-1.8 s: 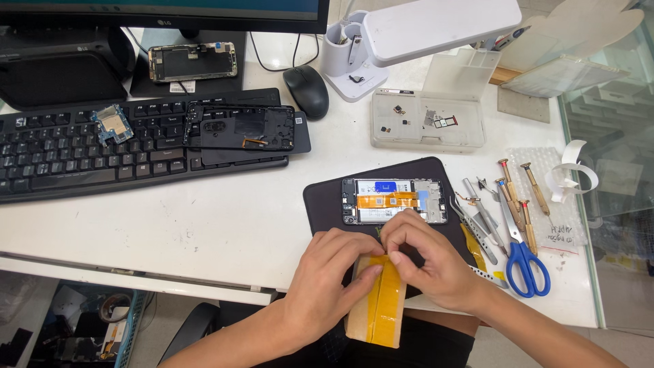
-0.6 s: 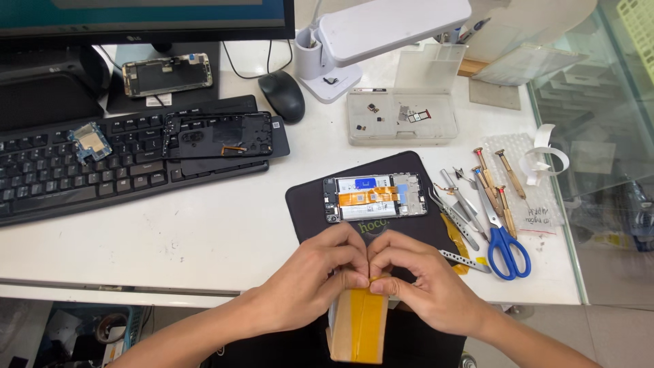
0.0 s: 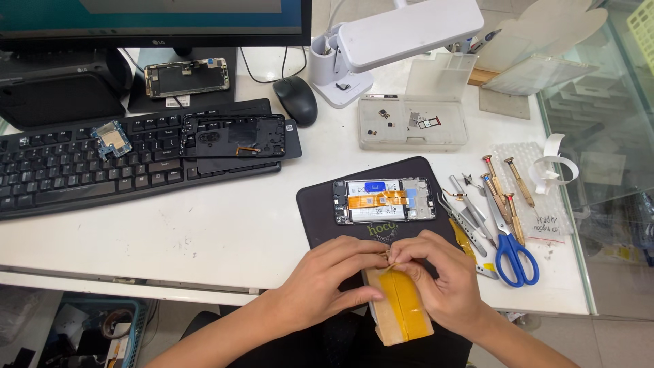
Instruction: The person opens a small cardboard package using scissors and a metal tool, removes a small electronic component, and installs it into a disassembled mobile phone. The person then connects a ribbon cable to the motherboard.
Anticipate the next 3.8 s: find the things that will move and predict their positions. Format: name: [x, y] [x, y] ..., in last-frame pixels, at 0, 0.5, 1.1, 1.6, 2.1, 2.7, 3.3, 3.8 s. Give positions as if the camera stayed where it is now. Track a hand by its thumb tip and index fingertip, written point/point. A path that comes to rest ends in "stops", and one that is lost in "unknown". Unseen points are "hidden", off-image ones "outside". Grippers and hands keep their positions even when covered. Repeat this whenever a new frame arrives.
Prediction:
small cardboard box: [399, 304] [393, 315] [320, 278] [332, 292] [372, 288] [374, 279] [372, 277] [383, 279]
yellow packing tape strip: [406, 304] [414, 321] [446, 296] [446, 295] [400, 331] [382, 301] [384, 330] [385, 328]
left hand: [384, 303]/[387, 260] [371, 359]/[392, 273] [321, 318]/[304, 237] [326, 324]/[309, 247] [378, 318]/[375, 252] [360, 293]/[369, 272] [365, 299]/[354, 299] [349, 294]/[347, 285]
right hand: [397, 264]/[399, 259] [413, 299]/[416, 300] [520, 308]/[523, 303] [501, 316]/[501, 284] [398, 305]/[371, 262] [407, 303]/[391, 268] [386, 300]/[384, 269] [391, 318]/[393, 305]

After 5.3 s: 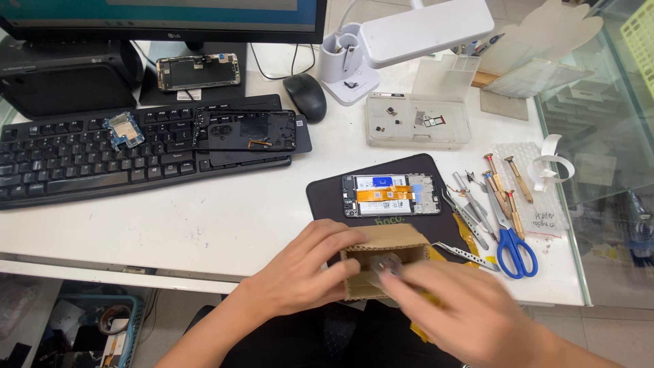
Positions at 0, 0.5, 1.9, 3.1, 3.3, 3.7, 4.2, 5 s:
small cardboard box: [384, 263] [174, 223] [188, 233] stops
yellow packing tape strip: [427, 315] [217, 232] [233, 241] stops
small clear plastic bag: [386, 267] [384, 263] [390, 261] [396, 300] [398, 298] [397, 320] [408, 303] [414, 296]
left hand: [346, 292]/[350, 266] [178, 261]/[153, 223] [384, 262]/[385, 257] [395, 284]/[393, 284] [396, 289]/[394, 286] [400, 316]/[410, 292] [403, 295]/[401, 288] [393, 300]/[393, 296]
right hand: [408, 307]/[399, 283] [403, 256]/[392, 245] [403, 263]/[403, 246] [402, 291]/[407, 282] [404, 293]/[408, 285] [405, 316]/[400, 304] [417, 288]/[411, 289] [436, 280]/[426, 284]

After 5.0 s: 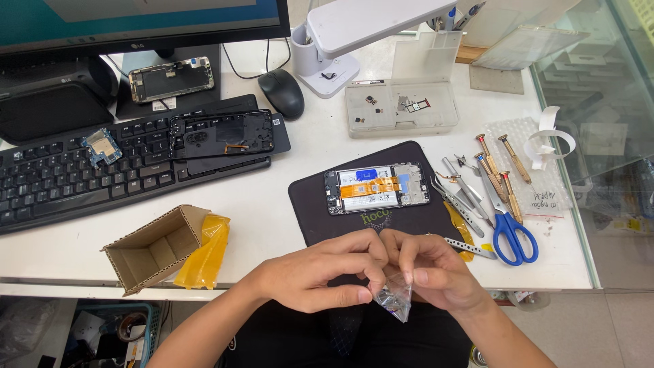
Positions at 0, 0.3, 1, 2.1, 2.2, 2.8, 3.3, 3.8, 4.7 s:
small clear plastic bag: [394, 296] [399, 293] [394, 294] [384, 290] [376, 276] [372, 262] [374, 251] [374, 255] [360, 245]
left hand: [369, 303]/[371, 298] [379, 314]/[374, 293] [356, 296]/[360, 286] [356, 295]/[346, 294] [360, 297]/[349, 299] [371, 249]/[376, 243] [375, 253]/[369, 250] [370, 259]/[373, 250] [378, 251]/[376, 223]
right hand: [418, 278]/[410, 281] [407, 263]/[406, 273] [409, 267]/[406, 268] [411, 275]/[410, 262] [406, 265]/[409, 253] [393, 243]/[399, 227] [386, 239]/[386, 240] [391, 250]/[382, 246] [392, 255]/[380, 251]

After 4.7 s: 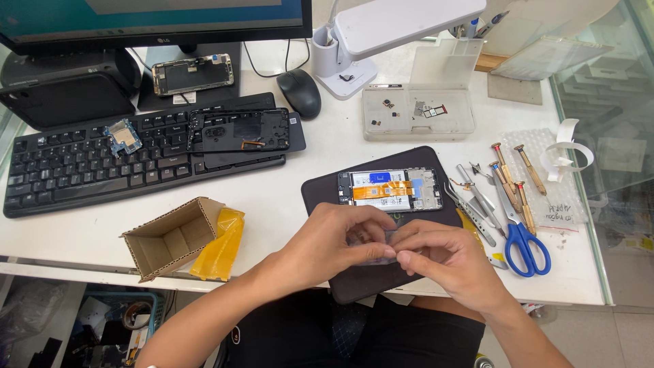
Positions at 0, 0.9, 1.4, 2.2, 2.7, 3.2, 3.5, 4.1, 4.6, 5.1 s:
small cardboard box: [174, 238] outside [50, 328] hidden hidden hidden hidden hidden hidden hidden
yellow packing tape strip: [219, 246] outside [82, 297] hidden hidden hidden hidden hidden hidden hidden
small clear plastic bag: [374, 247] [368, 233] [365, 238] [360, 248] [423, 251] [429, 256] [425, 245] [281, 230] [255, 237] [255, 237]
left hand: [393, 255]/[392, 227] outside [70, 338]/[17, 334] [303, 305]/[285, 263] [406, 248]/[400, 247] [432, 252]/[421, 250] [433, 237]/[429, 232] [276, 218]/[275, 206] [392, 257]/[380, 235] [437, 249]/[425, 252]
right hand: [405, 260]/[393, 255] [379, 243]/[376, 239] unknown

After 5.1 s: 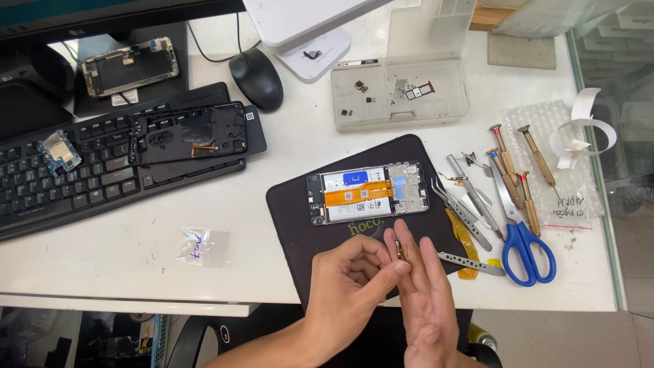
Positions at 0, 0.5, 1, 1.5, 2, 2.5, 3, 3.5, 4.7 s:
small replacement flex cable: [401, 250] [398, 267] [391, 263] [386, 262] [400, 312] [399, 331] [392, 317] [391, 308] [434, 240]
left hand: [403, 265]/[392, 266] [400, 274]/[394, 272] [401, 277]/[386, 256] [382, 266]/[380, 256] [387, 321]/[385, 309] [390, 356]/[385, 304] [379, 327]/[375, 329] [381, 320]/[374, 309] [372, 231]/[362, 173]
right hand: [439, 317]/[426, 237] [422, 319]/[428, 247] [442, 301]/[432, 239] [427, 285]/[419, 235] [395, 316]/[405, 295] [403, 325]/[409, 327] [401, 330]/[400, 326] [398, 315]/[392, 292] [442, 226]/[436, 205]

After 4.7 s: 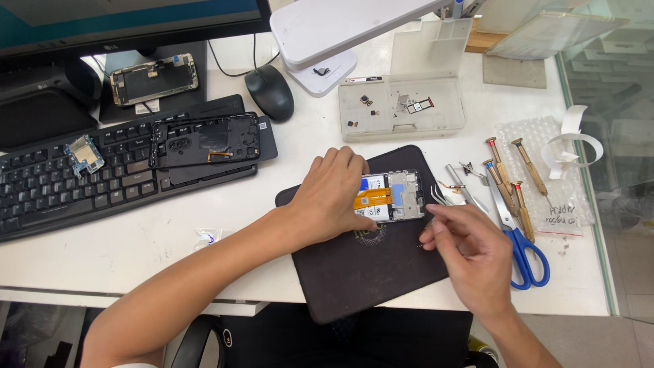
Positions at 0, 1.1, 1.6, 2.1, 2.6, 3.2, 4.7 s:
small replacement flex cable: [426, 240] [407, 254] [386, 241] [385, 240] [371, 243] [367, 244] [375, 257]
opened phone with battery and orange ribbon: [368, 197] [349, 231] [349, 226] [350, 224] [350, 236] [352, 237] [351, 247]
left hand: [368, 232]/[359, 177] [363, 262]/[348, 230] [375, 243]/[362, 230] [371, 245]/[363, 239] [368, 255]/[360, 249] [352, 245]/[346, 227] [358, 260]/[355, 257]
right hand: [434, 227]/[429, 208] [428, 255]/[432, 235] [400, 249]/[408, 231] [396, 258]/[389, 245] [379, 258]/[375, 245] [382, 255]/[381, 241] [398, 283]/[391, 263]

